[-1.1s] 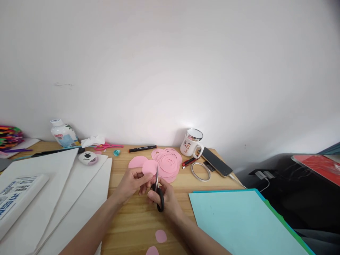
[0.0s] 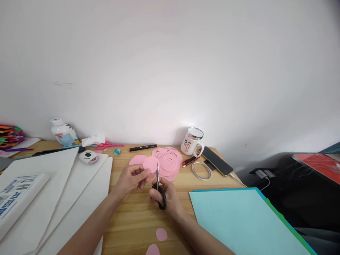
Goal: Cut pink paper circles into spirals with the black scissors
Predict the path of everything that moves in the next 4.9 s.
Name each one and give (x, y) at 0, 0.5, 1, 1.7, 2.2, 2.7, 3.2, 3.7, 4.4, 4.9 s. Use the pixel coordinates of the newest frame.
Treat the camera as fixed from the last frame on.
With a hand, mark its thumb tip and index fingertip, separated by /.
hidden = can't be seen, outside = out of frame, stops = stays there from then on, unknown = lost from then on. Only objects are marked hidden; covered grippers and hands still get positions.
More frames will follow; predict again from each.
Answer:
left hand: (153, 170)/(147, 180) (153, 169)/(147, 182) (154, 172)/(149, 183) (152, 170)/(147, 182) (153, 171)/(148, 184) (156, 174)/(152, 186) (154, 171)/(147, 184) (151, 168)/(146, 183) (156, 174)/(153, 185) (154, 171)/(146, 185)

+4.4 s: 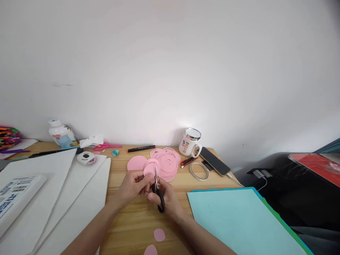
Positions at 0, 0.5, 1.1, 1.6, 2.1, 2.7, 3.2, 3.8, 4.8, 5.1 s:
black scissors: (157, 190) (158, 190) (158, 191) (157, 191) (160, 192) (162, 193) (175, 179) (173, 181) (166, 187) (163, 188)
pink paper spiral: (151, 170) (151, 169) (149, 173) (149, 173) (148, 180) (149, 184) (150, 189) (149, 189) stops
left hand: (154, 174)/(151, 186) (152, 172)/(144, 185) (150, 170)/(144, 184) (153, 175)/(146, 185) (152, 172)/(144, 185) (153, 177)/(142, 190) (147, 188)/(142, 190) (148, 189)/(146, 191) (139, 174)/(141, 169) (139, 174)/(141, 170)
right hand: (149, 199)/(152, 188) (148, 194)/(153, 191) (146, 197)/(152, 191) (147, 200)/(151, 187) (151, 198)/(153, 193) (153, 199)/(154, 196) (167, 173)/(169, 173) (163, 177)/(166, 174) (156, 191)/(160, 182) (156, 191)/(158, 183)

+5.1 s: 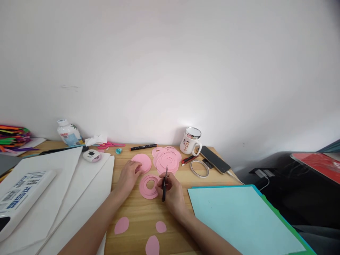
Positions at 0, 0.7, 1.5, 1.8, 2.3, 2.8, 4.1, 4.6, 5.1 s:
black scissors: (165, 183) (161, 184) (154, 180) (154, 185) (179, 141) (175, 143) (169, 176) (139, 209) (167, 173)
pink paper spiral: (149, 186) (149, 186) (147, 192) (151, 201) (178, 154) (172, 153) (169, 159) stops
pink paper circle: (141, 163) (141, 163) (141, 163) (139, 165) (139, 165) (138, 165) (138, 160) (140, 160) (142, 154)
leaf-shaped pink paper scrap: (122, 225) (122, 225) (122, 225) (122, 225) (122, 225) (122, 225) (122, 225) (121, 225) (122, 250)
left hand: (141, 171)/(143, 168) (141, 170)/(143, 166) (142, 170)/(143, 164) (141, 166)/(143, 169) (139, 166)/(141, 169) (141, 169)/(142, 170) (132, 157)/(134, 157) (136, 158)/(134, 155) (144, 160)/(142, 160)
right hand: (158, 186)/(159, 179) (159, 185)/(158, 181) (160, 184)/(154, 178) (160, 188)/(153, 181) (182, 144)/(177, 140) (179, 146)/(174, 141) (159, 180)/(162, 175) (124, 231)/(130, 209) (155, 173)/(161, 168)

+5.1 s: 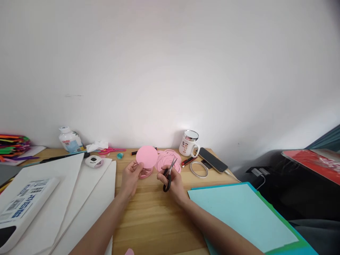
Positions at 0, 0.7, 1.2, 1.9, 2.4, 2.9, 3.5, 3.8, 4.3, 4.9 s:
black scissors: (169, 175) (163, 183) (162, 185) (162, 187) (162, 185) stops
pink paper circle: (147, 157) (143, 161) (148, 165) stops
left hand: (146, 163)/(144, 163) (155, 167)/(153, 180) (159, 172)/(157, 179) (160, 172)/(158, 182) (160, 174)/(158, 184) (159, 173)/(157, 184) (159, 175)/(156, 187) (160, 174)/(156, 189) stops
right hand: (158, 175)/(163, 170) (157, 188)/(156, 180) (156, 194)/(158, 184) (156, 193)/(156, 185) (156, 193)/(159, 186) (157, 190)/(158, 186) (158, 191)/(159, 184) (159, 189)/(159, 185) (157, 192)/(159, 184) (160, 188)/(161, 186)

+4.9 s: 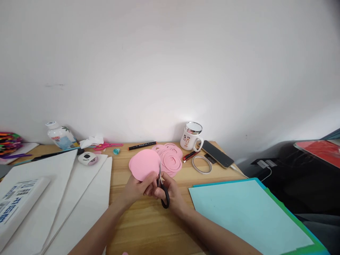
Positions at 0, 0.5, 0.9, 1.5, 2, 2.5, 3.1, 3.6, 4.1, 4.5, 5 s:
left hand: (157, 173)/(153, 191) (155, 172)/(154, 185) (156, 174)/(151, 191) (155, 173)/(152, 190) (157, 173)/(153, 187) (155, 173)/(152, 187) (156, 172)/(154, 182) (157, 173)/(151, 187) (156, 173)/(150, 187) (156, 173)/(153, 183) (156, 175)/(151, 187)

